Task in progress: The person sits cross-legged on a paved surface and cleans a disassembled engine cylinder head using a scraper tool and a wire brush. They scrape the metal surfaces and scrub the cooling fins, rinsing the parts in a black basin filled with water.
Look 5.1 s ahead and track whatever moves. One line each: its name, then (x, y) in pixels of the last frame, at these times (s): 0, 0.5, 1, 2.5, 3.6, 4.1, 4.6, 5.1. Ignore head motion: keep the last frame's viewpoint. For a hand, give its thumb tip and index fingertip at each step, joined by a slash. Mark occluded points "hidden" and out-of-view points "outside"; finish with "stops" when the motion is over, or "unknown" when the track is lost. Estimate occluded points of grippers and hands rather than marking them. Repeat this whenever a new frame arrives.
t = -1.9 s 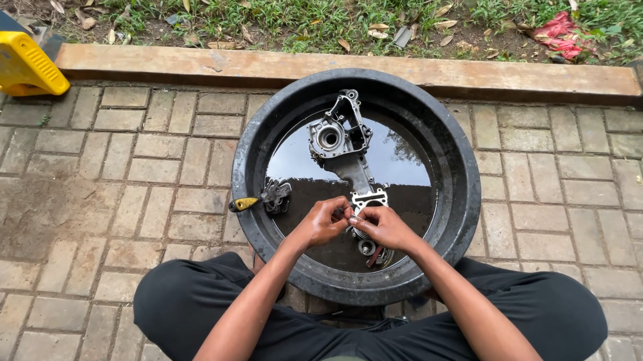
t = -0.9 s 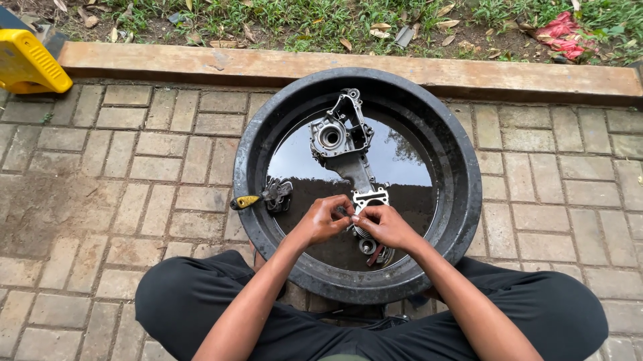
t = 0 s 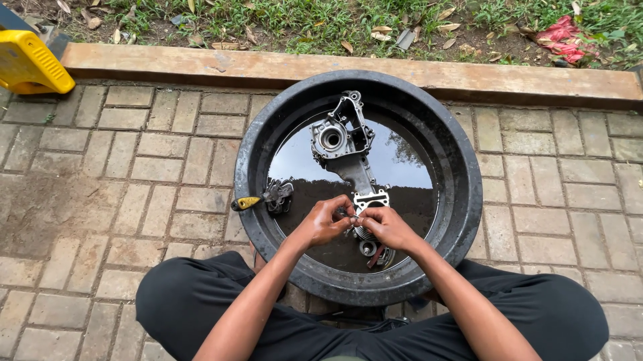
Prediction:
small silver-handled wire brush: (356, 221) (356, 220) (357, 220) (357, 220) (402, 231) (411, 228) (414, 223) (426, 217)
left hand: (351, 222)/(351, 218) (348, 221)/(350, 217) (347, 222)/(350, 219) (349, 225)/(352, 223) (362, 237)/(372, 210) (372, 237)/(375, 220) (371, 237)/(375, 220) (381, 241)/(379, 220)
right hand: (359, 221)/(357, 226) (356, 224)/(357, 228) (353, 224)/(357, 227) (357, 221)/(358, 230) (406, 225)/(389, 215) (401, 223)/(394, 221) (409, 219)/(401, 218) (424, 210)/(418, 209)

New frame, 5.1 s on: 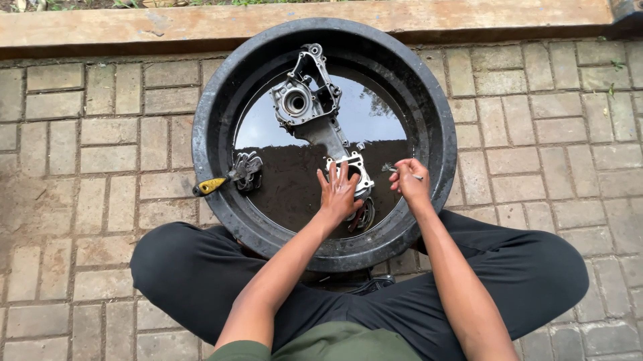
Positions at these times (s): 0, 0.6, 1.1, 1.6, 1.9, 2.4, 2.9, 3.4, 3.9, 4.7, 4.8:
small silver-handled wire brush: (402, 172) (391, 179) (393, 178) (391, 192) (389, 192) (393, 188) (397, 185) (405, 182) (382, 198) (390, 190) (391, 189)
left hand: (359, 203)/(355, 182) (352, 204)/(352, 181) (347, 206)/(350, 186) (342, 208)/(347, 188) (366, 198)/(353, 186) stops
right hand: (399, 166)/(394, 165) (380, 176)/(382, 175) (386, 176)/(388, 175) (381, 188)/(381, 185) (380, 188)/(378, 185) (384, 178)/(381, 177) (387, 178)/(384, 174) (395, 177)/(396, 176) (383, 197)/(379, 198) (398, 197)/(396, 199) (388, 202)/(385, 205)

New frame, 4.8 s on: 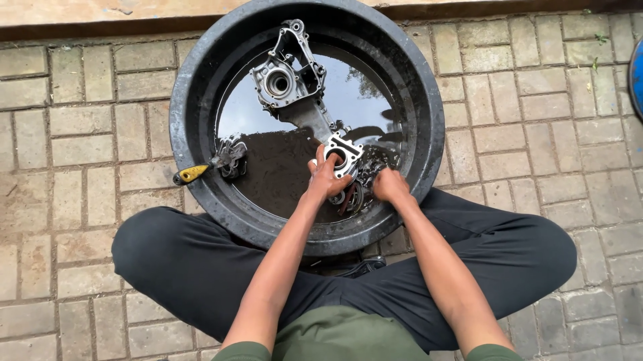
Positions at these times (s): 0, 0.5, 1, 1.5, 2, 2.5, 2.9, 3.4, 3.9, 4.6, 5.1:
small silver-handled wire brush: (378, 172) (384, 165) (368, 169) (367, 169) (371, 167) (371, 165) (370, 169) (380, 159) (371, 163) (364, 172) (356, 177)
right hand: (376, 185)/(373, 188) (391, 174)/(385, 170) (375, 177)/(374, 175) (371, 177)/(370, 175) (374, 172)/(375, 173) (376, 170)/(377, 171) (372, 175)/(372, 176) (384, 169)/(384, 169) (377, 167)/(377, 167) (369, 177)/(371, 179) (363, 185)/(365, 185)

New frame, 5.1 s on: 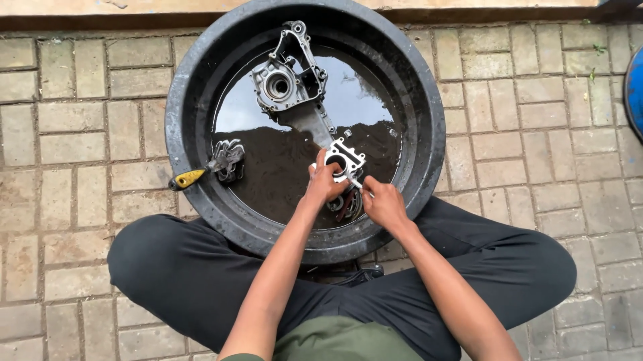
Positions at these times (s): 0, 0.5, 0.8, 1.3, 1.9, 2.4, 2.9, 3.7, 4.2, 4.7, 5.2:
small silver-handled wire brush: (358, 183) (356, 188) (366, 182) (370, 186) (353, 199) (358, 191) (367, 189) (356, 196) (360, 191) (366, 188) (351, 211)
left hand: (348, 182)/(340, 176) (344, 194)/(339, 171) (341, 195)/(338, 168) (341, 197)/(334, 174) (339, 195)/(333, 173) stops
right hand: (364, 192)/(366, 192) (362, 195)/(364, 194) (368, 184)/(369, 185) (373, 193)/(375, 195) (358, 206)/(361, 206) (360, 201)/(363, 202) (370, 192)/(370, 191) (362, 203)/(366, 204) (364, 202)/(366, 203) (370, 196)/(372, 197) (354, 215)/(357, 215)

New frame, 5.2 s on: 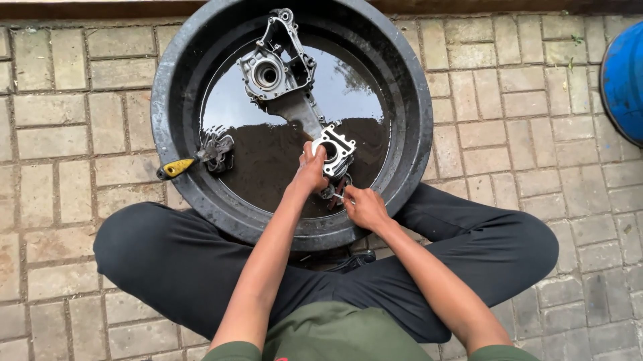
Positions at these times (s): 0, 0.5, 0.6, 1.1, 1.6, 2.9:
small silver-handled wire brush: (343, 197) (353, 178) (352, 178) stops
right hand: (345, 201)/(348, 200) (356, 186)/(357, 187) (353, 187)/(353, 188) (349, 192)/(352, 195) (356, 186)/(359, 187) (350, 186)/(354, 189)

